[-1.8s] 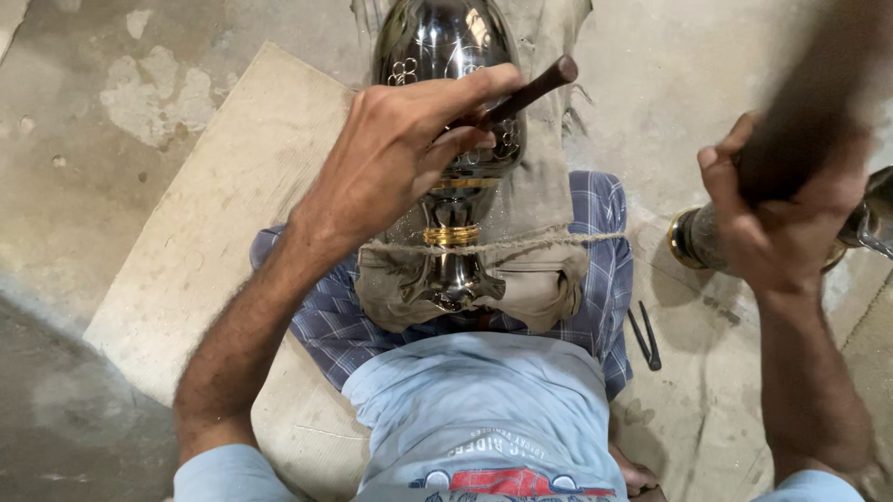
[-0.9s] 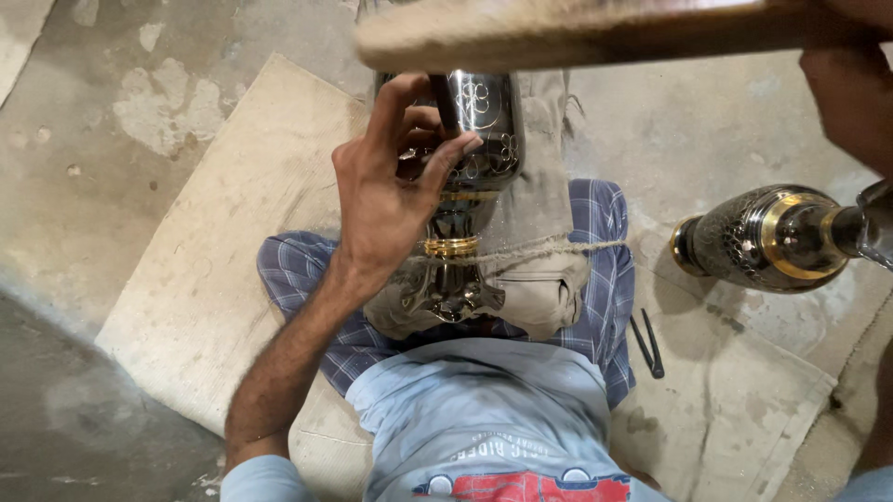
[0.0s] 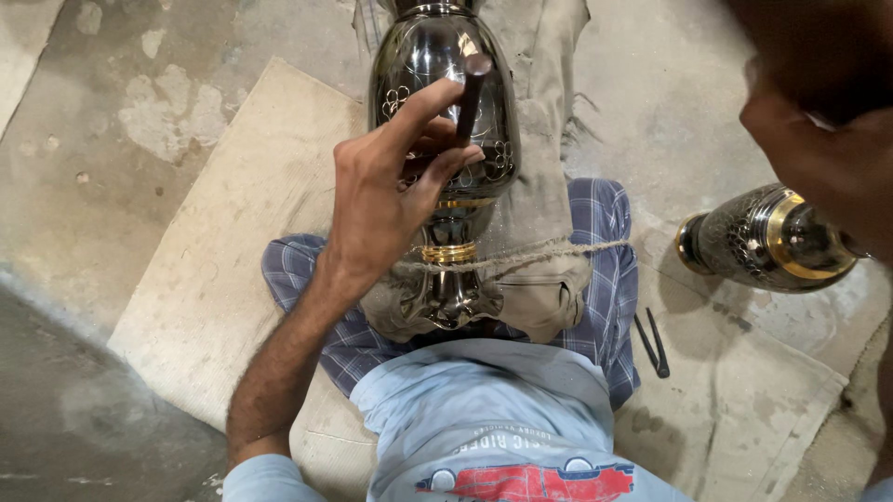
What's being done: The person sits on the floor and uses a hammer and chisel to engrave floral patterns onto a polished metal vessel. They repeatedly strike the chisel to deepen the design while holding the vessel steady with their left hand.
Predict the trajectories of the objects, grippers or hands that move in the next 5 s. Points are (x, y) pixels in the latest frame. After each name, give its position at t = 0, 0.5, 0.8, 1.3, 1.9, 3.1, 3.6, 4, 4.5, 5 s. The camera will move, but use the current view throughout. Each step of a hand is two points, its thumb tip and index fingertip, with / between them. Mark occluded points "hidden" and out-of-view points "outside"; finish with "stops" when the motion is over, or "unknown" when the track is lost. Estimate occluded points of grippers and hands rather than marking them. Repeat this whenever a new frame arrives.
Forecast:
dark metal chisel: (467, 112) (446, 80) (447, 81) (468, 78) (516, 99) (547, 144) (550, 185) (550, 177) (543, 142) (530, 103)
wooden mallet stick: (809, 42) (602, 42) (616, 2) (688, 19) (631, 73) (628, 176) (779, 211) (711, 222) (792, 134) (761, 83)
left hand: (469, 148)/(461, 89) (465, 127)/(441, 58) (464, 134)/(441, 72) (471, 135)/(460, 70) (485, 155)/(504, 85) (502, 169)/(558, 136) (495, 184)/(558, 164) (490, 172)/(558, 151) (486, 176)/(541, 124) (493, 156)/(522, 84)
right hand: (753, 98)/(752, 28) (714, 79)/(685, 22) (736, 60)/(733, 49) (719, 65)/outside (701, 137)/(716, 66) (647, 233)/(671, 179) (649, 229)/(702, 200) (643, 225)/(679, 199) (672, 196)/(707, 164) (702, 150)/(735, 89)

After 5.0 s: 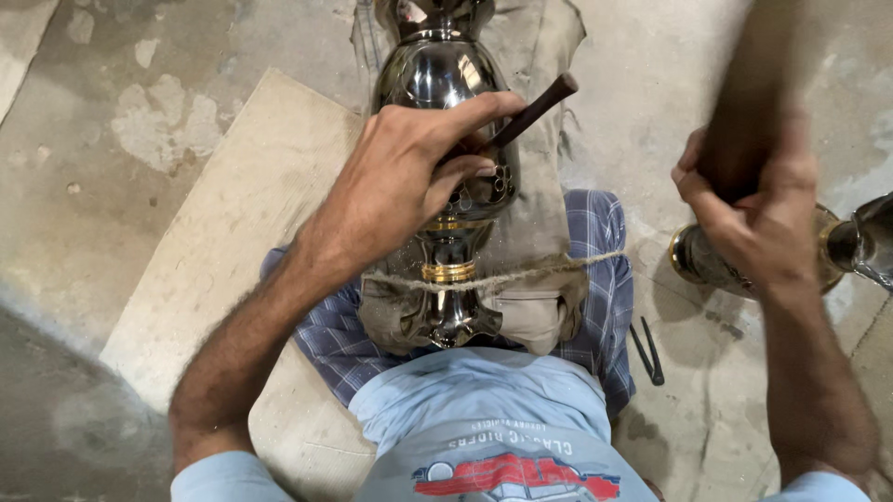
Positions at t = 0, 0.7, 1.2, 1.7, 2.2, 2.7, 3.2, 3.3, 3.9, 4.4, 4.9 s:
dark metal chisel: (526, 117) (503, 104) (436, 158) (428, 179) (433, 176) (438, 172) (444, 168) (450, 162) (479, 164) (504, 179) (522, 211)
wooden mallet stick: (751, 98) (794, 74) (632, 129) (575, 127) (579, 152) (436, 158) (478, 104) (572, 114) (623, 113) (790, 151) (630, 220)
left hand: (490, 168)/(519, 99) (478, 155)/(495, 92) (462, 186)/(428, 136) (448, 196)/(427, 177) (442, 185)/(408, 164) (435, 194)/(418, 181) (460, 184)/(427, 153) (462, 182)/(436, 144) (464, 189)/(467, 149) (476, 207)/(499, 164) (455, 214)/(524, 193)
right hand: (694, 161)/(725, 103) (727, 119)/(740, 53) (700, 178)/(679, 107) (746, 150)/(683, 107) (734, 188)/(647, 124) (720, 157)/(621, 85) (713, 154)/(682, 61) (708, 161)/(697, 69) (730, 186)/(777, 65) (693, 185)/(747, 136) (666, 197)/(683, 172)

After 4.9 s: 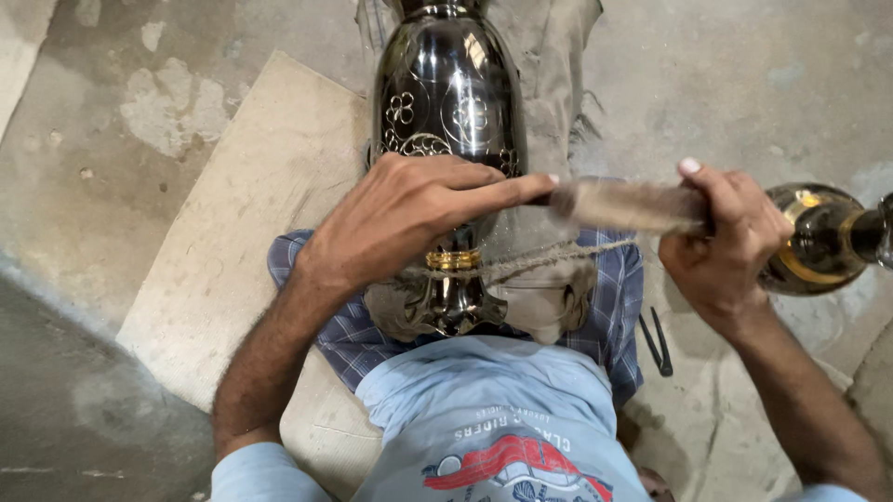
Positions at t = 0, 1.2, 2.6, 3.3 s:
dark metal chisel: (530, 198) (441, 94) (486, 94) (531, 131)
wooden mallet stick: (642, 208) outside (599, 27) (614, 112)
left hand: (462, 200)/(533, 179) (457, 150)/(429, 74) (475, 158)/(478, 85) (494, 175)/(540, 108)
right hand: (681, 184)/(700, 158) (616, 64)/(656, 5) (647, 99)/(664, 61) (629, 190)/(653, 173)

